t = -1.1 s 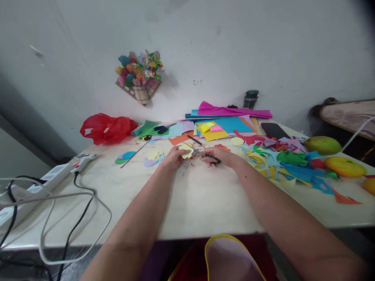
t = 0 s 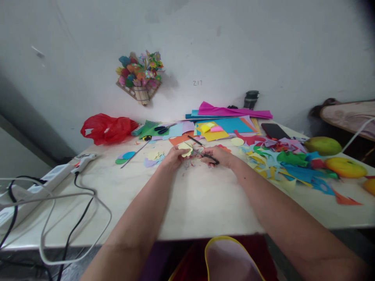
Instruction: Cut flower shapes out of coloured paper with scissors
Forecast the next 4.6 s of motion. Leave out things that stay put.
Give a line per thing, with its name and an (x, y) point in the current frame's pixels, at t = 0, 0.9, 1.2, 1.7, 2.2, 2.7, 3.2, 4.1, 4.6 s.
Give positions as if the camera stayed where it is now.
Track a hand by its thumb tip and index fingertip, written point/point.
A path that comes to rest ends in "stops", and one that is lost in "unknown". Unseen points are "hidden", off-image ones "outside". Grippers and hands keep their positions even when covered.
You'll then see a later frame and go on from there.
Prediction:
pale yellow paper flower: (186, 149) (188, 150) (189, 151) (192, 153) (193, 153) (191, 151) (190, 151) (192, 152) (194, 151)
right hand: (200, 158)/(200, 159) (199, 160)/(200, 159) (199, 161)/(200, 159) (198, 161)/(199, 158) (198, 161)/(199, 158) (199, 159)/(201, 157) (199, 159)/(203, 159) (199, 155)/(201, 151) unknown

